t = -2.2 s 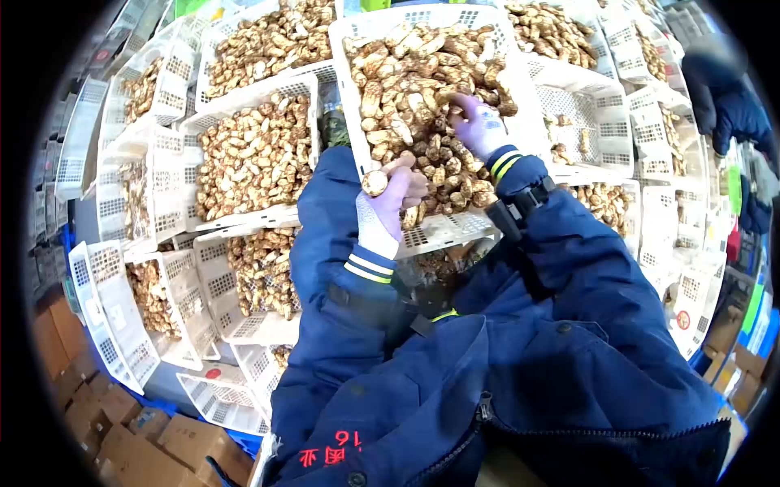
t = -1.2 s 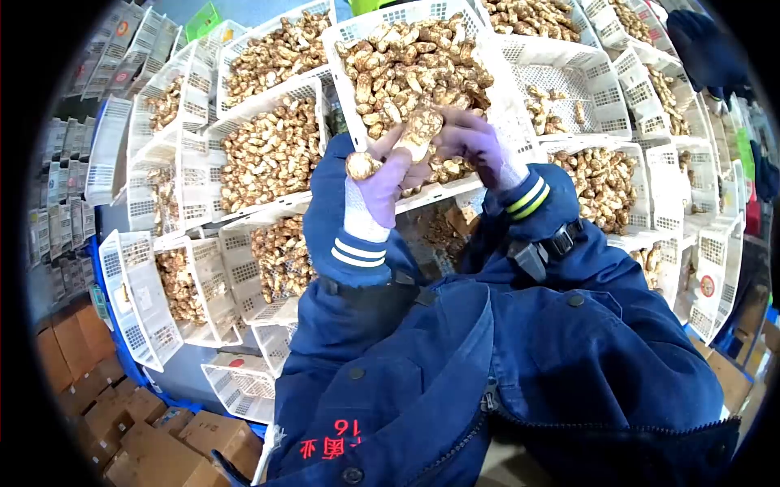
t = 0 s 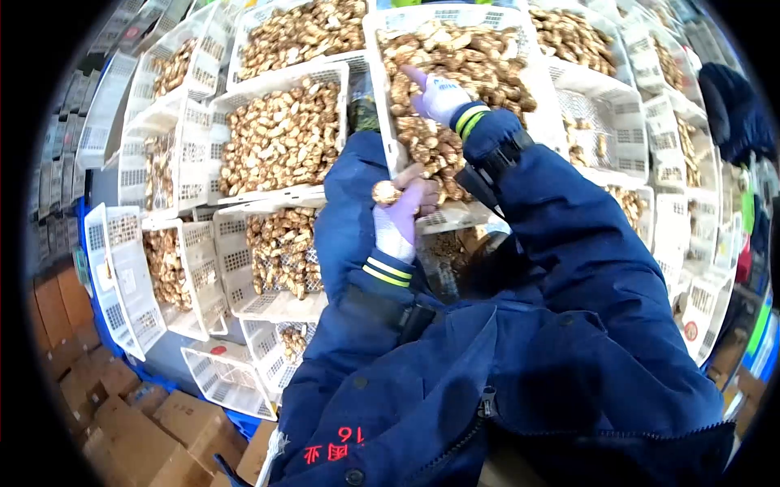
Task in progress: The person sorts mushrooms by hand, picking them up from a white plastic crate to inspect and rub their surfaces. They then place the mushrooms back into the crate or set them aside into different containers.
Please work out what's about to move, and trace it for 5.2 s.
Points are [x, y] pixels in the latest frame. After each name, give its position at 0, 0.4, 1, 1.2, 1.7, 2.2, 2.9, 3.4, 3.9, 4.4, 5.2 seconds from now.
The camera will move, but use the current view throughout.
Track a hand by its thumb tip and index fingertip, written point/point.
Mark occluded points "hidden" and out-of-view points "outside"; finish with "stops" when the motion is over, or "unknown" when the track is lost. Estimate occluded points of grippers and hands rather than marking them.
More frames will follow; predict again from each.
small round-capped mushroom: [386, 192] [386, 190] [418, 213] [439, 228] [298, 253] [235, 273] [420, 175] [420, 175] [411, 177] [428, 248] [439, 237]
stubby white-stemmed mushroom: hidden [411, 77] [482, 183] [502, 207] [348, 211] hidden hidden hidden hidden hidden hidden
long-stemmed mushroom: hidden hidden hidden hidden hidden hidden hidden hidden [493, 134] [492, 229] [620, 203]
left hand: [421, 185]/[422, 174] [418, 180]/[423, 170] [470, 204]/[459, 178] [487, 220]/[481, 192] [330, 236]/[335, 222] [229, 290]/[232, 280] [452, 175]/[455, 162] [450, 172]/[455, 166] [449, 173]/[451, 161] [455, 240]/[485, 233] [475, 236]/[486, 222]
right hand: [415, 98]/[410, 69] [406, 87]/[407, 70] [497, 218]/[478, 198] [534, 216]/[511, 210] [484, 207]/[465, 186] [468, 200]/[454, 193] [525, 68]/[526, 55] [498, 48]/[503, 41] [488, 131]/[484, 121] [514, 259]/[501, 247] [596, 234]/[597, 222]

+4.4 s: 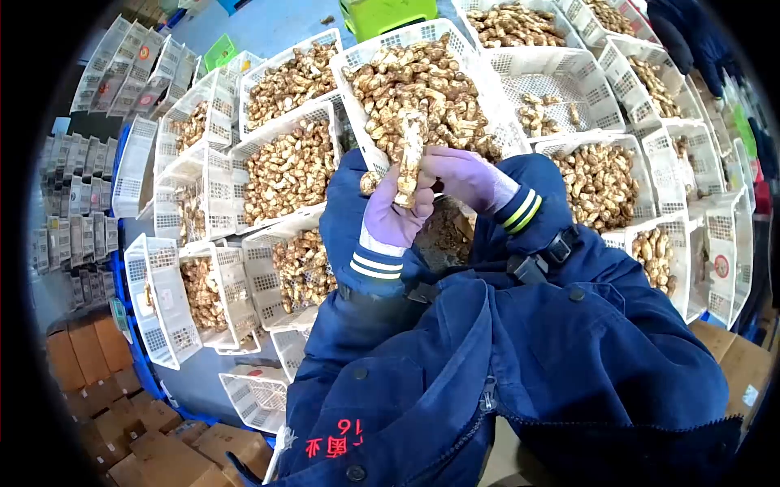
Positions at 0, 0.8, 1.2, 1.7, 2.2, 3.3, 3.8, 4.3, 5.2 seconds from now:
small round-capped mushroom: [370, 183] [387, 182] [469, 151] [432, 161] [421, 165] hidden hidden hidden hidden
long-stemmed mushroom: [411, 156] [525, 109] [521, 123] [483, 139] [465, 147] [451, 163] [431, 161] [333, 167] [340, 183]
left hand: [388, 172]/[412, 165] [417, 177]/[428, 169] [500, 159]/[507, 155] [468, 164]/[472, 155] [454, 170]/[455, 148] [447, 180]/[452, 162] [430, 187]/[439, 181] [325, 182]/[331, 173] [335, 200]/[339, 177]
right hand: [434, 172]/[420, 166] [515, 142]/[510, 132] [515, 156]/[505, 136] [482, 163]/[475, 157] [470, 165]/[461, 160] [461, 175]/[453, 175] [447, 186]/[435, 180] [459, 168]/[440, 161] [455, 169]/[439, 167]

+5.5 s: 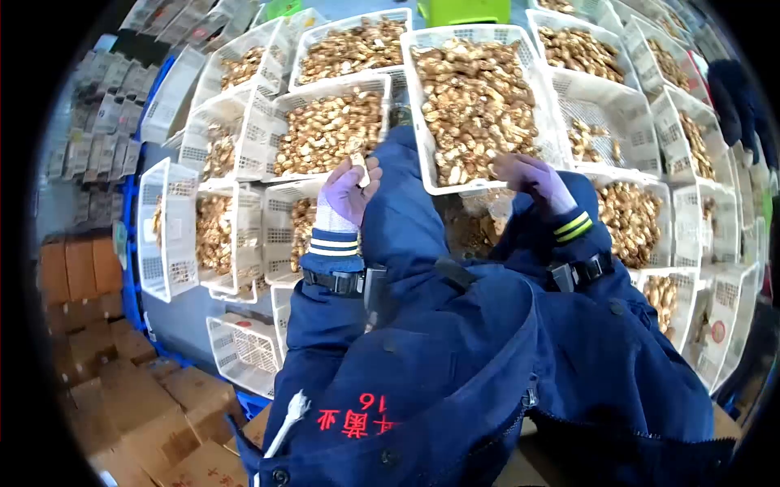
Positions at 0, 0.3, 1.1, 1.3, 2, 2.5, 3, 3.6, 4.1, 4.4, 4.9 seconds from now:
long-stemmed mushroom: [358, 164] [131, 194] hidden hidden hidden hidden hidden hidden hidden hidden hidden
brown-capped mushroom: hidden hidden hidden hidden hidden hidden hidden hidden hidden [492, 87] [486, 123]
left hand: [354, 170]/[360, 158] [152, 197]/[161, 180] [430, 112]/[413, 105] [436, 109]/[427, 98] [430, 105]/[430, 97] [455, 115]/[462, 111] [456, 116]/[461, 115] [449, 108]/[458, 105] [458, 126]/[460, 120] [453, 108]/[460, 105] [477, 129]/[474, 114]
right hand: [517, 165]/[500, 159] [509, 168]/[496, 162] [510, 68]/[514, 57] [457, 44]/[455, 29] [469, 94]/[470, 78] [491, 90]/[487, 73] [464, 69]/[459, 60] [480, 95]/[474, 84] [480, 107]/[471, 99] [497, 94]/[491, 84] [491, 142]/[494, 123]

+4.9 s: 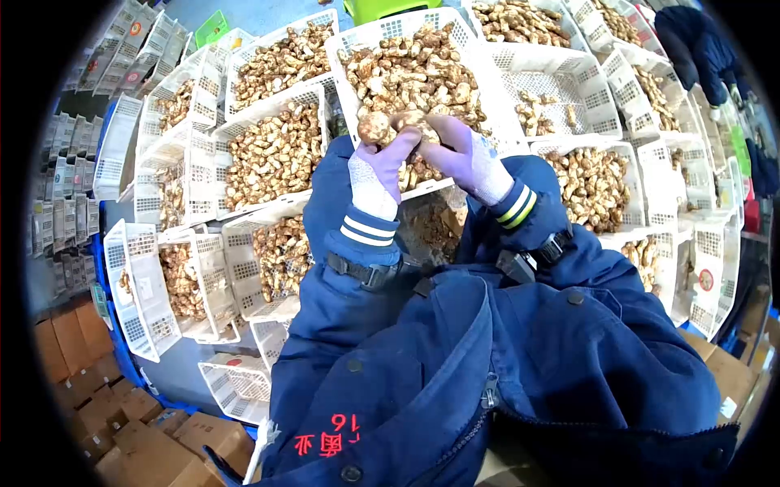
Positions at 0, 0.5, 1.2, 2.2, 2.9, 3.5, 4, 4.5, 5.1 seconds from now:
curved white-stemmed mushroom: [375, 130] [380, 170] [376, 144] hidden hidden hidden hidden hidden hidden
brown-capped mushroom: [418, 128] [463, 156] [432, 183] [538, 88] hidden hidden hidden hidden hidden
short pale mushroom: hidden hidden hidden hidden hidden hidden [404, 111] [373, 135] [387, 149]
left hand: [408, 138]/[403, 121] [366, 164]/[394, 141] [397, 158]/[377, 150] [443, 156]/[456, 148] [367, 173]/[382, 163] [310, 137]/[325, 134] [375, 149]/[385, 148] [365, 136]/[370, 121] [374, 133]/[385, 126]
right hand: [427, 150]/[428, 125] [482, 149]/[449, 141] [426, 184]/[414, 172] [540, 91]/[518, 82] [455, 137]/[432, 135] [418, 122]/[415, 110] [406, 116]/[407, 110] [372, 87]/[367, 71] [380, 115]/[380, 110]

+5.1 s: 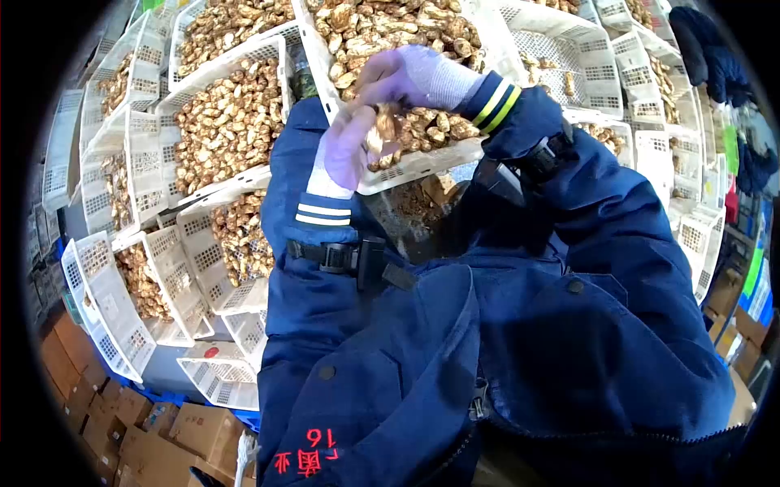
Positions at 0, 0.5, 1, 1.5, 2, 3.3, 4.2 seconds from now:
short pale mushroom: [378, 134] [216, 209] hidden hidden hidden hidden hidden
large thick mushroom: hidden hidden hidden hidden hidden [393, 149] [422, 195]
left hand: [362, 113]/[373, 99] [181, 212]/[196, 188] [147, 242]/[166, 214] [380, 129]/[394, 133] [381, 136]/[397, 119] [391, 138]/[388, 113] [422, 226]/[403, 152]
right hand: [370, 87]/[368, 77] [407, 118]/[394, 95] [452, 106]/[439, 97] [435, 121]/[434, 103] [435, 84]/[420, 69] [418, 91]/[414, 86] [463, 226]/[438, 231]

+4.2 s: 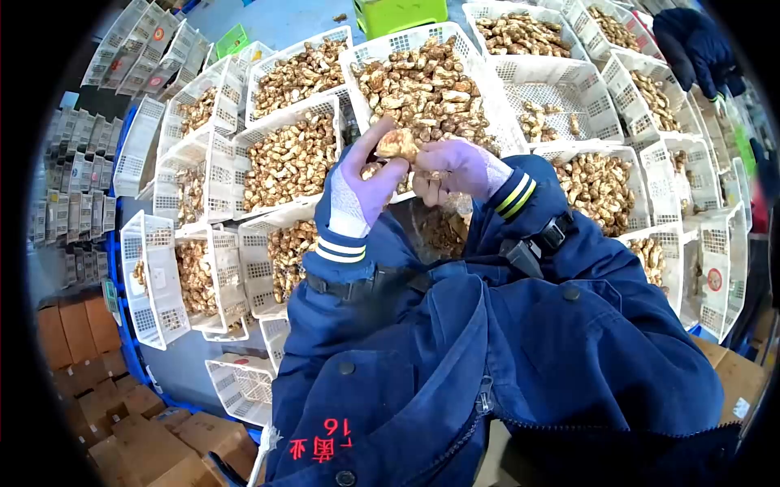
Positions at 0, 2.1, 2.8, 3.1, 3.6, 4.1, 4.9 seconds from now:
large thick mushroom: [397, 146] [414, 174] [400, 165] [384, 204] [219, 208] [371, 144] hidden
left hand: [398, 163]/[387, 126] [403, 132]/[423, 141] [391, 144]/[405, 140] [384, 180]/[388, 171] [183, 203]/[203, 184] [353, 154]/[348, 136] [277, 165]/[288, 155]
right hand: [422, 161]/[414, 176] [477, 136]/[469, 134] [449, 114]/[441, 113] [410, 159]/[388, 148] [376, 181]/[362, 163] [391, 154]/[377, 134] [428, 101]/[425, 86]

